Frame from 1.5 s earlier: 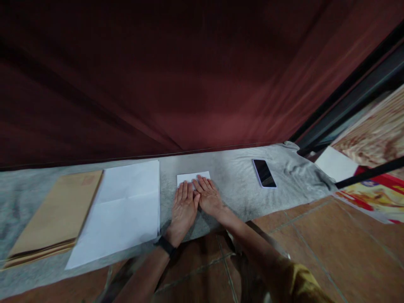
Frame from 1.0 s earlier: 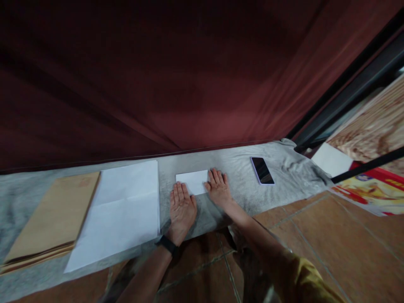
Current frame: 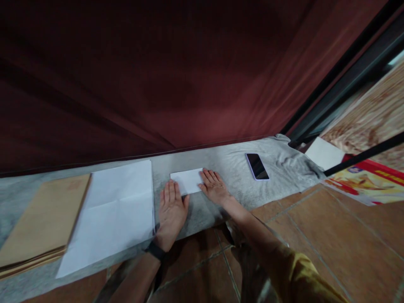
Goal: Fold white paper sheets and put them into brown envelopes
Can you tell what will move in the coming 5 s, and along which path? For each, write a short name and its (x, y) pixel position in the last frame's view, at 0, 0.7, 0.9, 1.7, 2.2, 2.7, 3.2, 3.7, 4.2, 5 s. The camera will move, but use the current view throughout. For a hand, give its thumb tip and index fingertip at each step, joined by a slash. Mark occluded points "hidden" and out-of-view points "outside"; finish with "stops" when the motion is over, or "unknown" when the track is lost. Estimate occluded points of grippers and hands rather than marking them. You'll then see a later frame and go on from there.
folded white paper: (187, 182) (188, 182) (187, 180) (181, 175) (188, 186) (187, 189) (187, 187) (187, 189) (191, 188) (187, 190)
left hand: (188, 197)/(179, 184) (195, 196)/(190, 185) (193, 194)/(188, 183) (177, 183)/(176, 183) (176, 194)/(169, 182) (174, 197)/(168, 185) (196, 198)/(187, 185) (188, 195)/(175, 184) (187, 197)/(174, 184) (194, 206)/(196, 191)
right hand: (200, 186)/(200, 173) (205, 180)/(204, 179) (199, 176)/(199, 177) (198, 181)/(198, 180) (206, 178)/(203, 171) (187, 195)/(187, 183) (192, 195)/(188, 184) (196, 191)/(196, 178) (203, 188)/(203, 175) (197, 197)/(191, 186)

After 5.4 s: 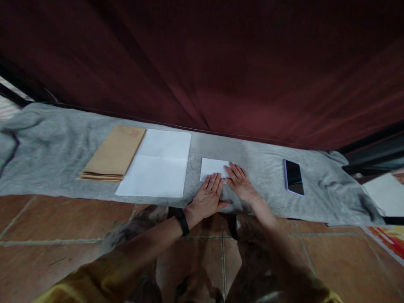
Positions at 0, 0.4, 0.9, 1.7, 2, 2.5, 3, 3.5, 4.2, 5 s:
left hand: (229, 205)/(224, 181) (229, 205)/(223, 181) (228, 204)/(221, 182) (224, 203)/(218, 181) (222, 198)/(215, 179) (220, 196)/(217, 180) (218, 180)/(218, 168) (221, 175)/(218, 162) (216, 178)/(212, 163) (213, 178)/(210, 164)
right hand: (227, 180)/(225, 168) (234, 180)/(232, 168) (219, 185)/(216, 173) (227, 183)/(230, 169) (229, 179)/(230, 168) (220, 177)/(221, 166) (223, 177)/(224, 165) (224, 178)/(227, 166) (230, 181)/(233, 165) (233, 173)/(232, 170)

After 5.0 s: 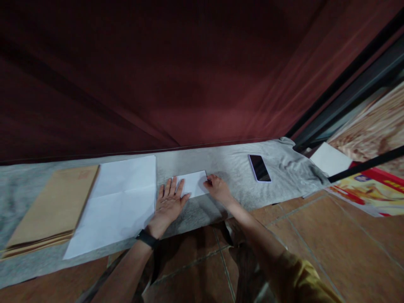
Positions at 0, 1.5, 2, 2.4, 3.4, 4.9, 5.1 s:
folded white paper: (191, 184) (193, 176) (182, 179) (197, 184) stops
left hand: (187, 195)/(182, 181) (188, 187)/(192, 177) (178, 178)/(175, 176) (183, 187)/(182, 186) (183, 190)/(182, 191) (196, 191)/(186, 177) (199, 194)/(187, 178)
right hand: (206, 183)/(206, 180) (205, 172)/(203, 177) (198, 182)/(197, 182) (209, 178)/(208, 174) (204, 180)/(200, 173) (202, 184)/(202, 173) (202, 184)/(202, 173)

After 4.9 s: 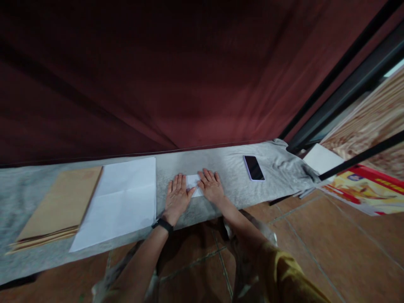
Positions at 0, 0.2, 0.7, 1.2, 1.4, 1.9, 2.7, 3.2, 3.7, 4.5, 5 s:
left hand: (194, 189)/(185, 176) (196, 192)/(186, 177) (196, 194)/(185, 179) (192, 194)/(188, 184) (192, 194)/(188, 184) (192, 194)/(188, 184) (190, 200)/(192, 190) (192, 207)/(191, 194) (193, 211)/(185, 196) (191, 211)/(185, 197) (191, 195)/(186, 183)
right hand: (199, 183)/(199, 173) (199, 182)/(199, 173) (205, 196)/(204, 184) (207, 193)/(206, 183) (208, 192)/(206, 183) (209, 192)/(207, 183) (210, 191)/(207, 182) (195, 195)/(192, 186) (204, 193)/(206, 182) (211, 183)/(210, 184) (211, 179)/(210, 179)

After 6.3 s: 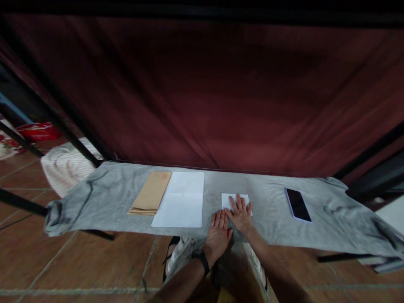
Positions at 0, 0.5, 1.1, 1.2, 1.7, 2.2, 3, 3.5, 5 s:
folded white paper: (236, 204) (236, 203) (236, 200) (236, 202) (237, 203) (236, 203) (236, 202) (243, 201) (252, 205)
left hand: (231, 230)/(229, 213) (228, 230)/(227, 216) (241, 232)/(237, 212) (242, 234)/(237, 213) (243, 238)/(236, 216) (241, 239)/(237, 214) (240, 231)/(237, 213) (244, 229)/(241, 211) (247, 239)/(243, 220)
right hand: (227, 210)/(230, 198) (227, 210)/(231, 198) (241, 210)/(243, 200) (243, 209)/(243, 200) (231, 209)/(229, 201) (242, 211)/(242, 201) (252, 206)/(251, 203) (256, 204)/(255, 207) (239, 207)/(236, 198)

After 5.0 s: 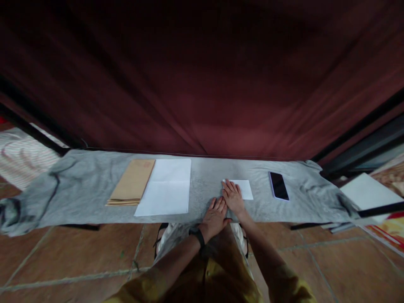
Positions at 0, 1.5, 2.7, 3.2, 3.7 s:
brown envelope: (133, 179) (133, 179) (136, 177) (130, 178) (146, 182)
left hand: (231, 220)/(228, 204) (234, 212)/(231, 199) (138, 183)/(123, 181) (122, 189)/(109, 190) (143, 189)/(140, 190)
right hand: (224, 192)/(222, 184) (250, 207)/(247, 197) (240, 206)/(237, 195) stops

